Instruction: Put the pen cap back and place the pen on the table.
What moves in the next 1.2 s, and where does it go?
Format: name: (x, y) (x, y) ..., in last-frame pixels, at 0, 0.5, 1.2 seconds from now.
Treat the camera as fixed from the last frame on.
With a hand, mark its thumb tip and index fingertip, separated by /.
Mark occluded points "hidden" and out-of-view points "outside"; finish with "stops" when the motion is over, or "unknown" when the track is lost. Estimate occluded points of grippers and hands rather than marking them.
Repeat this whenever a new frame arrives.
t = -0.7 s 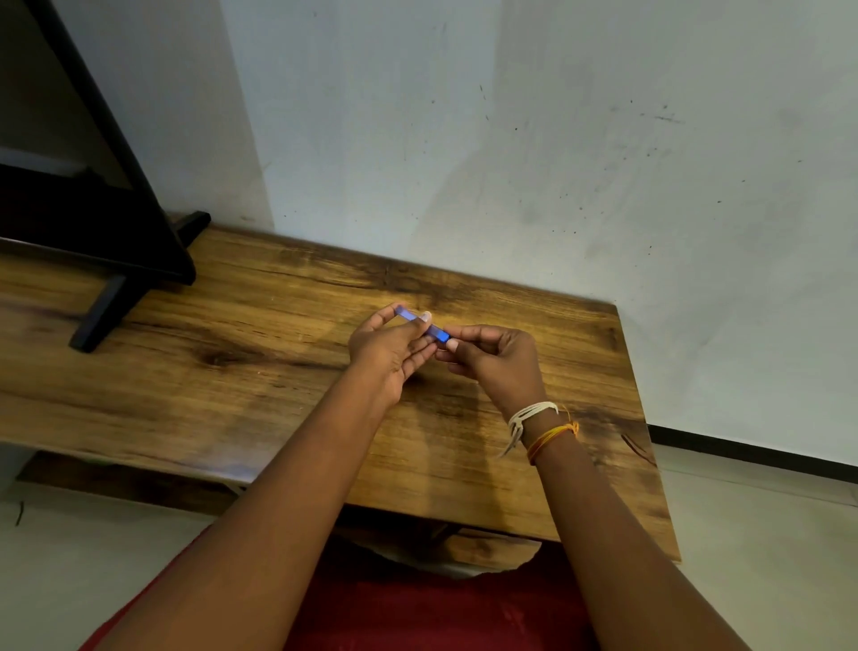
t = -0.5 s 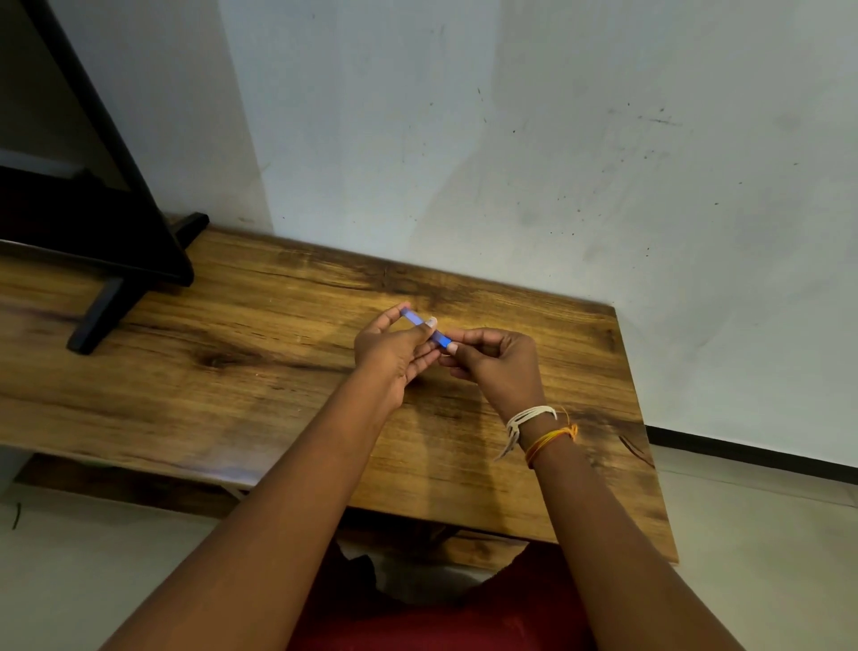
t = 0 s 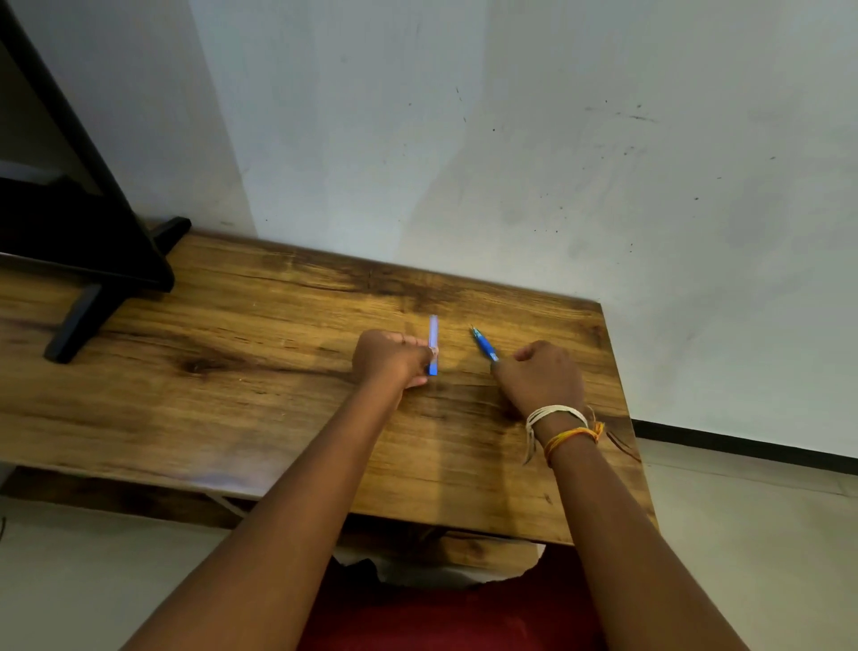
small lavender tube with blue cap: (433, 345) (451, 366) (449, 363)
left hand: (434, 352)/(429, 347) (440, 359)/(437, 364) (436, 357)/(437, 348)
right hand: (499, 365)/(511, 364) (480, 368)/(482, 367) (504, 356)/(489, 363)

